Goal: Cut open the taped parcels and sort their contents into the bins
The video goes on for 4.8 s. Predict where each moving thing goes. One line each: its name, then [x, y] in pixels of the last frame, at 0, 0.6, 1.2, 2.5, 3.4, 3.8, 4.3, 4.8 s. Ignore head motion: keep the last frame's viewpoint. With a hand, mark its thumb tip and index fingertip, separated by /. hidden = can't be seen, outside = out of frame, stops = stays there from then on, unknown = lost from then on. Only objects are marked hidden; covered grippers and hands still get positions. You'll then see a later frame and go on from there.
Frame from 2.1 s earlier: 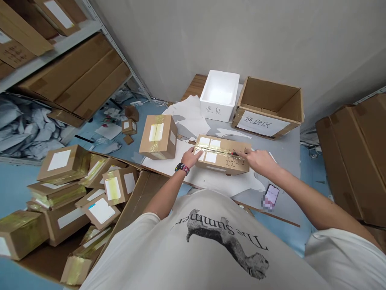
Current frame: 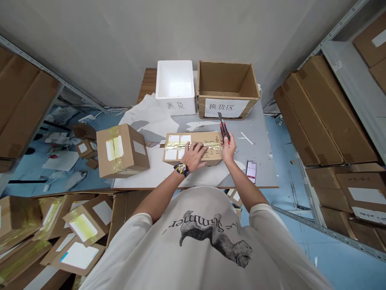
red and black utility knife: [224, 129] [232, 140] [206, 130] [232, 147] stops
left hand: [205, 163]/[209, 147] [209, 161]/[208, 147] [208, 164]/[210, 153] [212, 164]/[209, 152] stops
right hand: [224, 137]/[223, 131] [239, 144]/[235, 139] [210, 134]/[210, 131] [242, 148]/[234, 143] [241, 148]/[226, 144] [242, 146]/[225, 144] [235, 146]/[220, 143] [243, 145]/[225, 144]

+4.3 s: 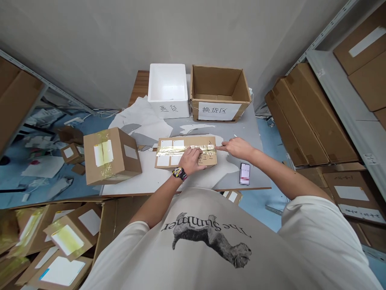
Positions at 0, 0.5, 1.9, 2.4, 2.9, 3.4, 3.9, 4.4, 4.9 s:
red and black utility knife: [224, 147] [226, 147] [214, 140] [207, 140] [218, 145] [224, 156] [221, 157] [226, 160] [214, 142]
left hand: [206, 167]/[204, 154] [206, 166]/[204, 154] [201, 166]/[202, 151] [200, 168]/[201, 152] [201, 170]/[206, 154] [201, 169]/[205, 149] [201, 168]/[205, 148] [204, 166]/[208, 148] [198, 149]/[200, 138]
right hand: [228, 149]/[213, 147] [236, 148]/[219, 147] [212, 149]/[213, 135] [206, 150]/[207, 139] [216, 147]/[214, 144] [225, 160]/[222, 158] [220, 164]/[218, 163] [227, 165]/[225, 160] [207, 151]/[214, 139]

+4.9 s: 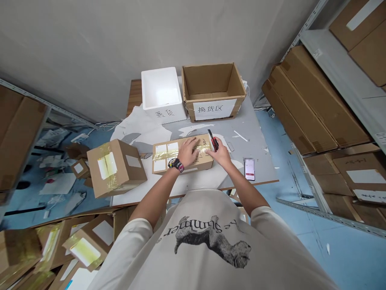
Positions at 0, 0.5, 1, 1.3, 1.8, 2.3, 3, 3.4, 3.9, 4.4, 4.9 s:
long taped cardboard parcel: [183, 155] [183, 156] [183, 156] [183, 157] [183, 156] [184, 157] [184, 157] [212, 149] stops
red and black utility knife: [213, 142] [212, 145] [213, 146] [227, 155] [220, 152] [220, 140] [146, 161] [178, 159] [163, 163] [169, 167] [175, 165]
left hand: [198, 151]/[199, 140] [195, 152]/[198, 139] [200, 153]/[198, 140] [200, 150]/[199, 140] [199, 149]/[198, 140] [200, 149]/[199, 140] [148, 163]/[152, 165] [180, 160]/[182, 160] [166, 162]/[168, 164] [169, 170]/[173, 167] [173, 169]/[177, 165]
right hand: [207, 151]/[213, 139] [205, 154]/[211, 142] [208, 150]/[212, 142] [229, 159]/[225, 151] [223, 156]/[220, 147] [220, 146]/[218, 134] [193, 162]/[188, 155] [193, 161]/[192, 154] [188, 166]/[192, 154] [190, 170]/[193, 157] [193, 167]/[195, 158]

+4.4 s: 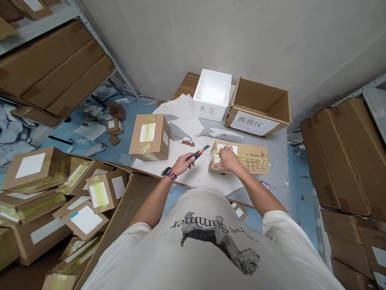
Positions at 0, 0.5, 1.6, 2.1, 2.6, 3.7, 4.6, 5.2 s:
long taped cardboard parcel: [239, 159] [238, 159] [238, 157] [239, 157] [240, 155] [240, 156] [236, 148] [225, 152]
red and black utility knife: [197, 155] [201, 156] [204, 155] [187, 152] [200, 155] [193, 154] [186, 158] [186, 158]
left hand: [197, 157]/[198, 156] [200, 158]/[201, 156] [201, 157]/[201, 158] [186, 148]/[189, 151] [198, 160]/[199, 153] [192, 161]/[190, 155] [209, 153]/[209, 145] unknown
right hand: [211, 166]/[218, 156] [215, 164]/[220, 157] [222, 167]/[220, 155] [222, 156]/[222, 143] [221, 154]/[222, 141] [251, 153]/[258, 145] [255, 154]/[257, 149] [240, 167]/[241, 165]

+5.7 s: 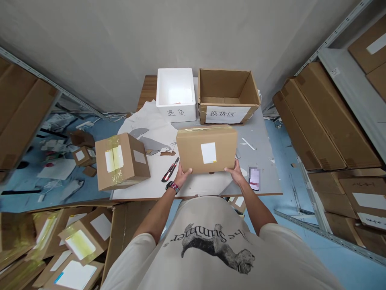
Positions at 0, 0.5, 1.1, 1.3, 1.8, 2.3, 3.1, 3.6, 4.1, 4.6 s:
long taped cardboard parcel: [207, 150] [209, 163] [203, 166] [203, 166] [201, 163] [199, 162] [205, 162] [208, 161] stops
red and black utility knife: [170, 171] [164, 163] [157, 154] [194, 144] [201, 164] [190, 162] [218, 158] [250, 158] [272, 160] [250, 154]
right hand: [225, 168]/[230, 159] [231, 173]/[231, 170] [228, 154]/[226, 148] [201, 148]/[202, 138] [208, 167]/[203, 160] [200, 163]/[196, 159] [227, 158]/[223, 158] [257, 159]/[249, 158] [277, 163]/[268, 160] [252, 160]/[249, 153]

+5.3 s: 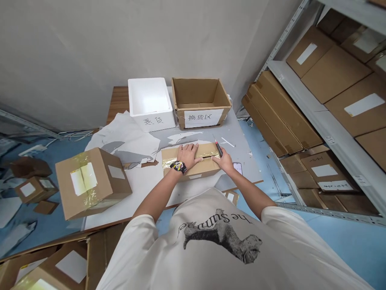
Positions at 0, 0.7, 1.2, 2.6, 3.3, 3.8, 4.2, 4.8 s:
red and black utility knife: [219, 149] [228, 159] [228, 156] [217, 143] [235, 152] [230, 156] [233, 160] [212, 151]
left hand: [203, 157]/[200, 144] [204, 155]/[201, 145] [203, 153]/[200, 145] [215, 167]/[213, 159] [218, 172]/[215, 158] [217, 173]/[215, 158] [216, 172]/[214, 157] [211, 158]/[208, 148]
right hand: [213, 157]/[218, 147] [230, 164]/[229, 156] [230, 160]/[230, 153] [212, 153]/[215, 142] [235, 154]/[233, 154] [232, 159]/[230, 159] [233, 162]/[230, 163] [214, 153]/[211, 145]

